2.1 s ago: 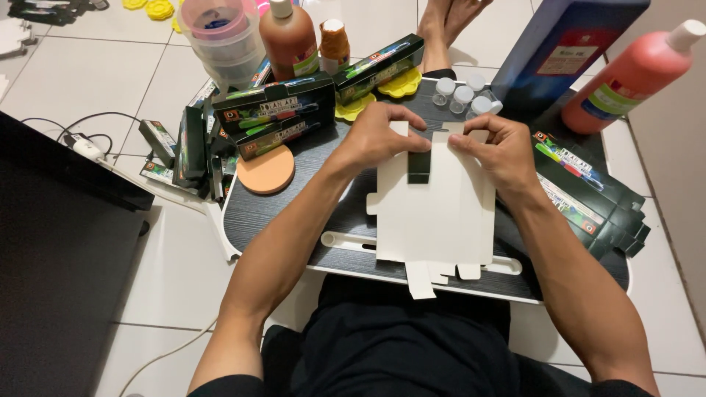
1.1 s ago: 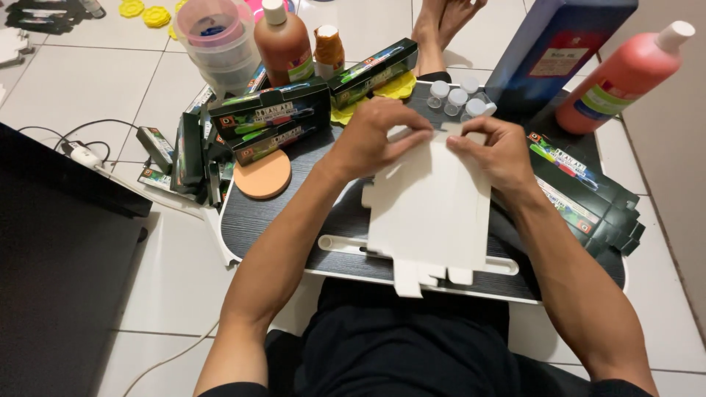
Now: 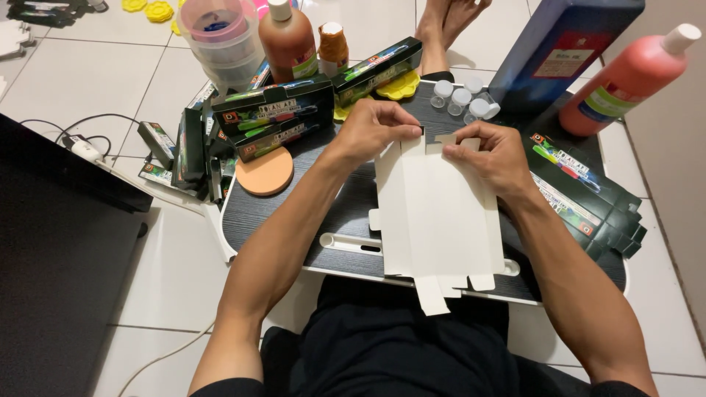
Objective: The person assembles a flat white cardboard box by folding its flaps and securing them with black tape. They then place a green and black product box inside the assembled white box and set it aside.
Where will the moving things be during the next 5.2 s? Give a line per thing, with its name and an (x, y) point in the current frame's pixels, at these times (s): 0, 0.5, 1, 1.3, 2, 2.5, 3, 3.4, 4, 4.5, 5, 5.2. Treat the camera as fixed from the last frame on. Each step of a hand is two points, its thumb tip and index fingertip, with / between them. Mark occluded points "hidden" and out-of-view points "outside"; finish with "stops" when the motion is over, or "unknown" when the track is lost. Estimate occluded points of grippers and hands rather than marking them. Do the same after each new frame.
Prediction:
green and black cardboard box with white interior: (439, 214) (434, 214) (437, 209) (436, 208) (435, 197) (439, 208) (441, 208) (440, 205) stops
left hand: (421, 135)/(418, 124) (426, 134)/(426, 117) (425, 126)/(422, 111) (426, 124)/(423, 108) (429, 126)/(419, 98) (434, 147)/(436, 131) (430, 139)/(430, 136) (427, 144)/(424, 145) (420, 138)/(417, 139) (422, 125)/(414, 135) (425, 148)/(421, 132) (422, 149)/(420, 126)
right hand: (450, 151)/(455, 142) (445, 152)/(451, 144) (453, 145)/(459, 137) (452, 146)/(459, 139) (458, 137)/(464, 128) (453, 149)/(459, 133) (455, 143)/(461, 137) (460, 141)/(467, 135) (456, 141)/(464, 135) (457, 139)/(465, 132) (463, 136)/(469, 131) (462, 134)/(467, 130)

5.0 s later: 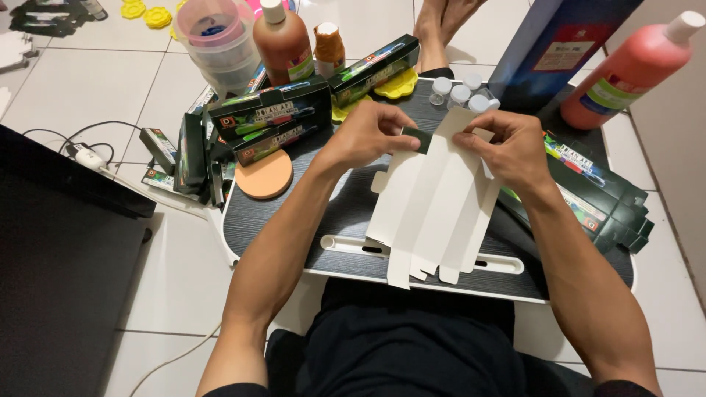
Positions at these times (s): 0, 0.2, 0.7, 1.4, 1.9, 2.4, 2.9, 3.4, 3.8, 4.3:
green and black cardboard box with white interior: (435, 202) (435, 202) (431, 207) (431, 198) (430, 186) (433, 161) (447, 147) (454, 143) (461, 145) (455, 142)
left hand: (421, 148)/(416, 132) (418, 150)/(416, 127) (424, 146)/(423, 136) (423, 171)/(426, 119) (420, 107)/(412, 114) (416, 101)/(407, 104) (418, 134)/(432, 116) (460, 156)/(438, 111) (467, 160)/(445, 108) (452, 137)/(427, 117)
right hand: (459, 135)/(465, 130) (458, 133)/(463, 129) (454, 138)/(460, 135) (456, 133)/(463, 126) (459, 122)/(465, 118) (452, 133)/(466, 112) (483, 123)/(488, 103) (465, 132)/(466, 123) (470, 127)/(464, 125) (476, 119)/(478, 123)

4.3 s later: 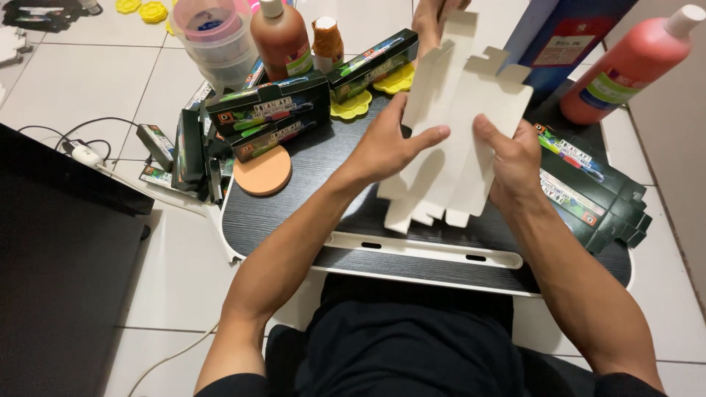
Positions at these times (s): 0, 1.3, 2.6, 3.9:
green and black cardboard box with white interior: (455, 135) (459, 119) (456, 133) (478, 132)
left hand: (451, 130)/(426, 110) (471, 113)/(456, 146) (457, 166)/(460, 166) (419, 172)/(434, 160)
right hand: (475, 112)/(477, 115) (448, 127)/(457, 124) (469, 115)/(464, 103) (521, 84)/(514, 88)

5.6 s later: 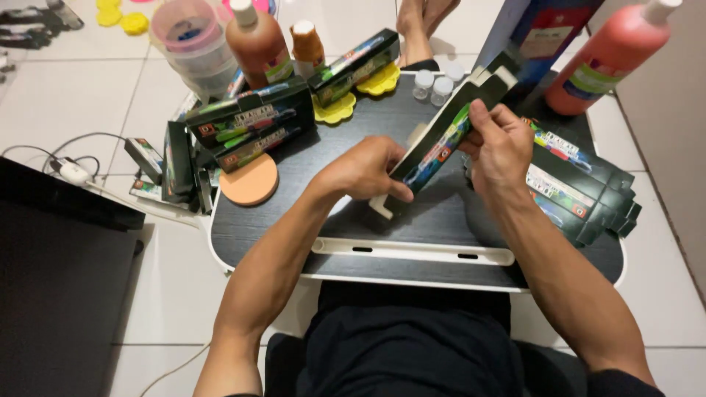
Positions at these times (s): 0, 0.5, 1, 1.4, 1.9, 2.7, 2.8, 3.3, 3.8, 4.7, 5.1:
green and black cardboard box with white interior: (445, 141) (452, 148) (430, 149) (428, 167) (438, 184) (429, 191) (428, 193) (429, 197) (428, 201) (434, 207) (448, 214)
left hand: (408, 199)/(408, 181) (443, 215)/(435, 179) (440, 143)/(418, 132) (427, 148)/(399, 96) (438, 144)/(421, 104) (443, 152)/(421, 105) (441, 152)/(421, 106) (429, 136)/(436, 108) (433, 137)/(419, 104) (434, 137)/(437, 117) (440, 150)/(439, 133)
right hand: (478, 104)/(477, 121) (484, 99)/(484, 110) (427, 126)/(444, 114) (434, 141)/(458, 115) (447, 129)/(459, 119) (458, 117)/(453, 116) (460, 120)/(458, 117) (449, 125)/(447, 119) (444, 131)/(446, 129) (449, 125)/(447, 120) (463, 117)/(462, 125)

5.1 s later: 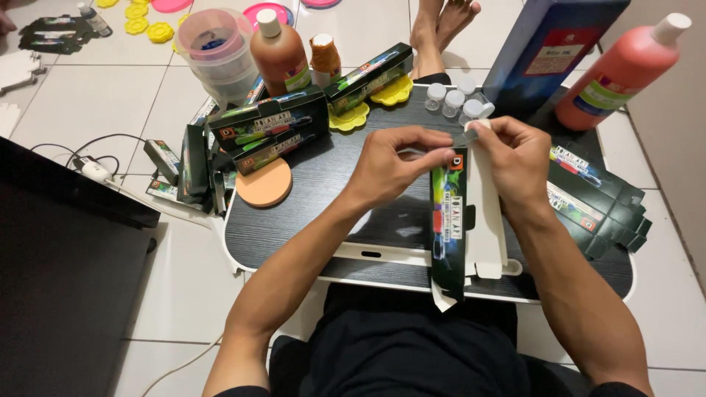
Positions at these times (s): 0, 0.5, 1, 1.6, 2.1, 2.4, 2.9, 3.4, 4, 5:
green and black cardboard box with white interior: (458, 218) (442, 161) (438, 159) (441, 94) (461, 96) (456, 104) (450, 104) (445, 103) (395, 133) (435, 173)
left hand: (452, 155)/(452, 138) (418, 117)/(410, 102) (406, 112)/(400, 99) (372, 94)/(363, 78) (445, 148)/(435, 139) (449, 155)/(443, 140) (446, 152)/(444, 143) (449, 161)/(441, 150) (390, 103)/(370, 65) (464, 167)/(432, 100)
right hand: (475, 125)/(474, 132) (429, 185)/(439, 144) (434, 180)/(442, 124) (475, 124)/(534, 76) (455, 147)/(467, 141) (454, 145)/(465, 143) (447, 148)/(453, 148) (459, 146)/(452, 156) (427, 195)/(409, 200) (471, 124)/(465, 110)

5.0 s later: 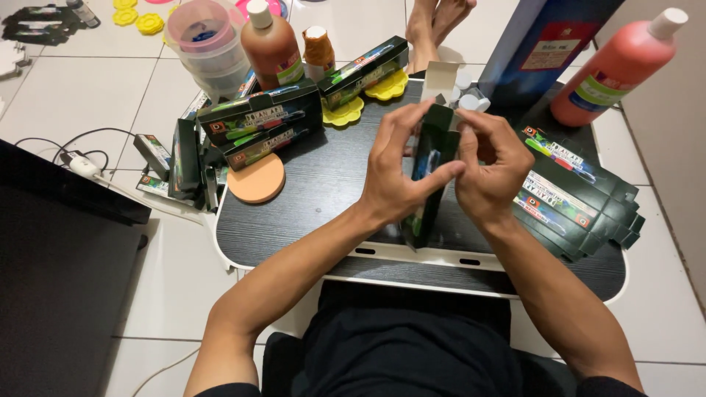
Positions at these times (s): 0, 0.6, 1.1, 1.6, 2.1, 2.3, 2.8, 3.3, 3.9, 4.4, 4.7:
green and black cardboard box with white interior: (430, 172) (437, 186) (440, 195) (430, 201) (437, 210) (440, 207) (436, 202) (453, 172) (440, 128) (447, 101) (438, 86)
left hand: (460, 166)/(428, 97) (411, 132)/(434, 105) (419, 133)/(430, 117) (422, 131)/(428, 124) (430, 135)/(433, 130) (431, 133)/(434, 131) (425, 134)/(423, 115) (424, 124)/(427, 102) (436, 145)/(436, 129) (432, 140)/(438, 140) (430, 145)/(440, 147)
right hand: (467, 122)/(461, 108) (463, 121)/(455, 116) (453, 130)/(447, 130) (451, 138)/(445, 133) (454, 133)/(445, 129) (454, 133)/(444, 134) (438, 135)/(442, 127) (473, 124)/(463, 123) (464, 142)/(465, 145) (460, 151)/(461, 154) (445, 141)/(453, 134)

